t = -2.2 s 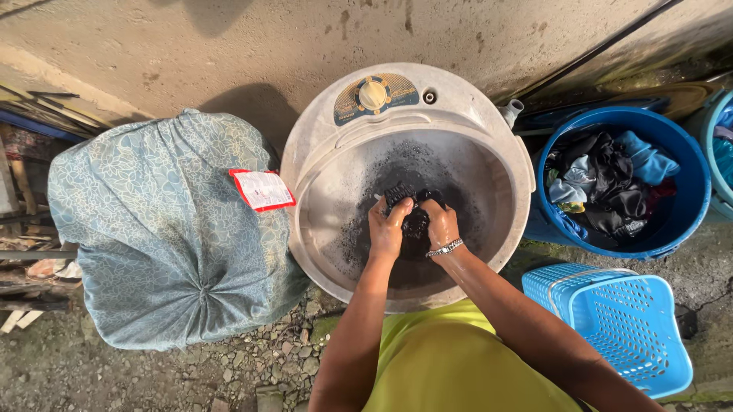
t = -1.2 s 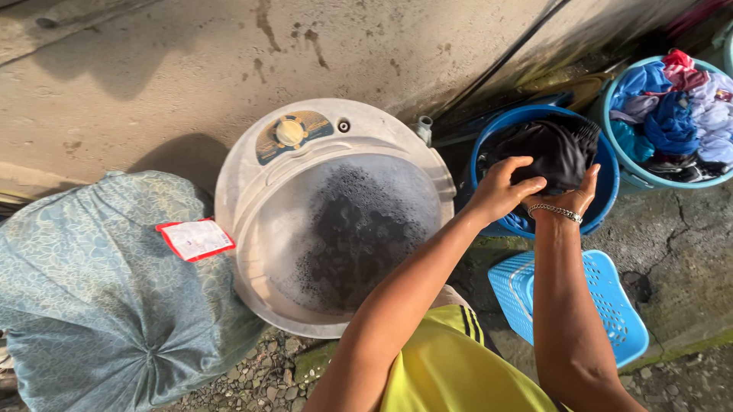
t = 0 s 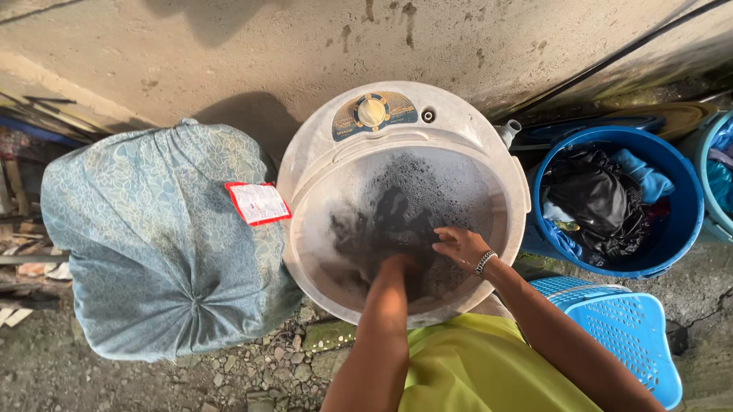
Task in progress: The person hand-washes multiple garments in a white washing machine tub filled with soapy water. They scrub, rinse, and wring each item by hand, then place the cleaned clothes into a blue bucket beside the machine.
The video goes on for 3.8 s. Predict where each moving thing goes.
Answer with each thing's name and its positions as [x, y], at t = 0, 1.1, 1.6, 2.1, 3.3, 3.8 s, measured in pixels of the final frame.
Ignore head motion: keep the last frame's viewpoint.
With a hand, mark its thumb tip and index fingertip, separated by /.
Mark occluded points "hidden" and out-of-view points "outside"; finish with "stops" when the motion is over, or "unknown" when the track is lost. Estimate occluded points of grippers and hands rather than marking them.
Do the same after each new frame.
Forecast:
small light blue garment: hidden [423, 229] [408, 232] [419, 236] [415, 253] [428, 220]
left hand: [417, 283]/[415, 260] [404, 223]/[402, 228] [380, 235]/[375, 232] [410, 231]/[403, 228] [379, 243]/[382, 223] [488, 244]/[468, 244]
right hand: [435, 247]/[439, 231] [432, 238]/[430, 228] [439, 227]/[438, 223] [435, 225]/[440, 228] [424, 240]/[436, 249] [456, 210]/[438, 215]

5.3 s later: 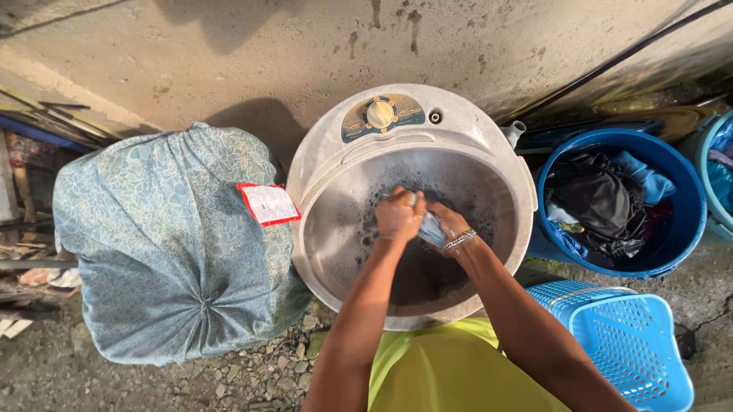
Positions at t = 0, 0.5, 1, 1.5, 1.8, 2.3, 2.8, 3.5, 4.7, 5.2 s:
small light blue garment: [428, 227] [417, 225] [459, 203] [422, 221] [413, 216] [468, 209] [421, 220] hidden [648, 212] [648, 212]
left hand: [423, 192]/[415, 202] [417, 231]/[409, 232] [506, 230]/[477, 233] [406, 210]/[395, 209] [419, 229]/[414, 222] [510, 233]/[483, 233] [415, 195]/[411, 203] [428, 201]/[438, 193] [459, 200]/[456, 199] [462, 265]/[454, 259]
right hand: [429, 203]/[420, 209] [445, 207]/[454, 215] [449, 183]/[434, 188] [446, 207]/[437, 212] [447, 206]/[454, 215] [464, 202]/[447, 183] [434, 196]/[422, 200] [426, 196]/[425, 197] [636, 150]/[611, 157] [460, 202]/[452, 201]

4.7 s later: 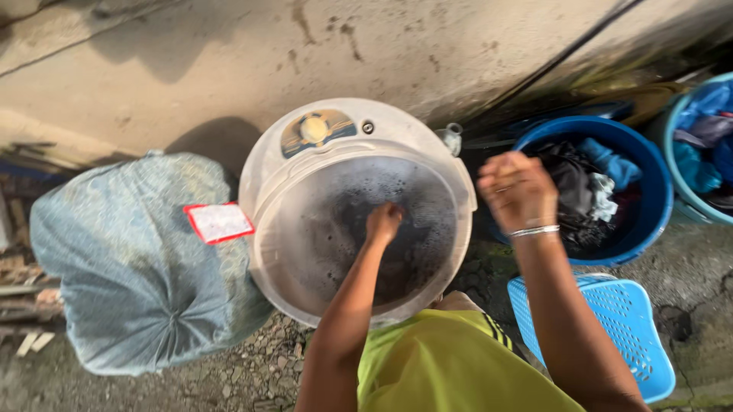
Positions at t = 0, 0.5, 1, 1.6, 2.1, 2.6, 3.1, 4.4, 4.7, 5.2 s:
small black garment with elastic waistband: hidden hidden [365, 229] [340, 223] [339, 244] [345, 235] [352, 237] [343, 238] [350, 228] [365, 233]
left hand: [402, 208]/[401, 208] [416, 270]/[410, 265] [350, 222]/[348, 217] [294, 214]/[295, 219] [316, 228]/[312, 225] [297, 219]/[311, 222] [335, 247]/[336, 235] [330, 235]/[327, 207] [355, 235]/[340, 207] [334, 251]/[328, 237]
right hand: [528, 157]/[507, 165] [393, 213]/[390, 211] [386, 240]/[377, 226] [386, 210]/[384, 213] [364, 242]/[369, 216] [381, 222]/[383, 211] [362, 224]/[348, 225] [346, 241]/[349, 237] [337, 213]/[337, 217] [404, 189]/[407, 193]

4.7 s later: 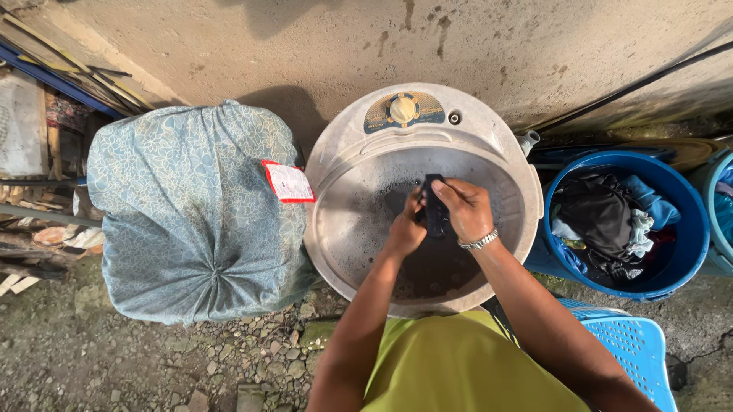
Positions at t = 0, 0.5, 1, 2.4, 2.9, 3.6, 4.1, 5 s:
small black garment with elastic waistband: [433, 206] [450, 212] [447, 233] [462, 205] [439, 224] [442, 225] [421, 193] [479, 201]
left hand: [428, 216]/[416, 186] [422, 224]/[414, 210] [453, 197]/[449, 196] [460, 206]/[453, 182] [421, 184]/[420, 191] [439, 233]/[429, 233] [428, 181]/[427, 180] [475, 179]/[469, 177]
right hand: [436, 185]/[433, 190] [495, 176]/[495, 181] [448, 201]/[441, 206] [485, 181]/[472, 188] [445, 202]/[436, 213] [450, 206]/[447, 213] [441, 179]/[433, 188] [480, 190]/[478, 191]

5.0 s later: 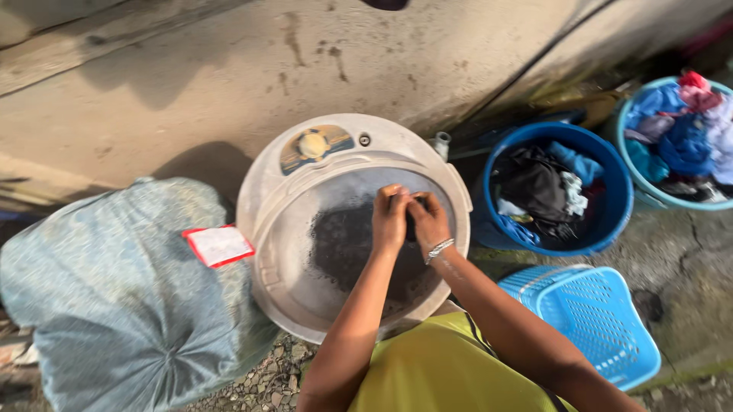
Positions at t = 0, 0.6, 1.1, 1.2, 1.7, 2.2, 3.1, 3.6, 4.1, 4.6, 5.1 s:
pink striped garment: hidden hidden hidden hidden hidden hidden [372, 238] [376, 243] [381, 253] [370, 230] [370, 251]
left hand: [403, 191]/[400, 189] [457, 201]/[455, 200] [355, 263]/[338, 245] [347, 282]/[331, 265] [360, 286]/[352, 277] [386, 273]/[391, 271] [351, 248]/[343, 242] [350, 222]/[353, 222] [362, 234]/[366, 240] [327, 225]/[336, 238] [430, 235]/[412, 239]
right hand: [413, 199]/[412, 200] [542, 172]/[533, 171] [365, 236]/[356, 236] [365, 240]/[357, 239] [380, 245]/[378, 241] [408, 246]/[401, 237] [393, 213]/[386, 217] [386, 224]/[373, 234] [380, 247]/[373, 237] [429, 214]/[420, 210] [388, 218]/[373, 228]

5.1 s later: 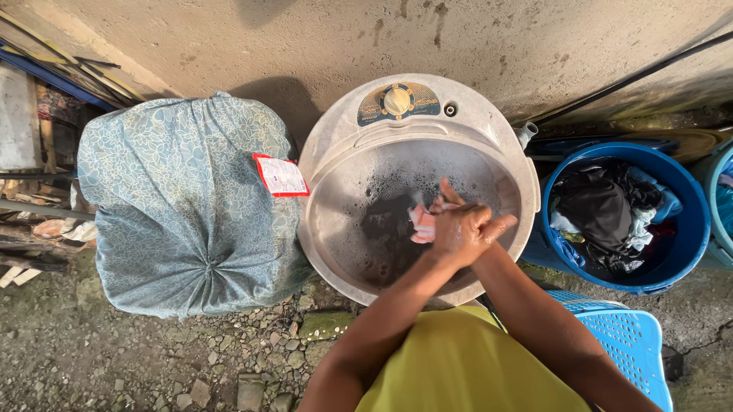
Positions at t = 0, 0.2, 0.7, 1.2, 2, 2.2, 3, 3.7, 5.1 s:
pink striped garment: [427, 220] [427, 230] [416, 216] [431, 207] [450, 194] [433, 234] [444, 219] [447, 211] [446, 234]
left hand: [498, 218]/[476, 217] [427, 177]/[416, 190] [411, 187]/[410, 202] [427, 178]/[426, 177] [455, 184]/[450, 180] [437, 177]/[433, 179] [430, 198]/[431, 198] [423, 204]/[426, 208] [461, 182]/[446, 194]
right hand: [452, 192]/[434, 198] [431, 199]/[413, 216] [434, 214]/[429, 205] [452, 183]/[442, 191] [450, 193]/[430, 196] [456, 193]/[431, 198] [450, 189]/[442, 202] [454, 193]/[449, 196] [462, 192]/[442, 194]

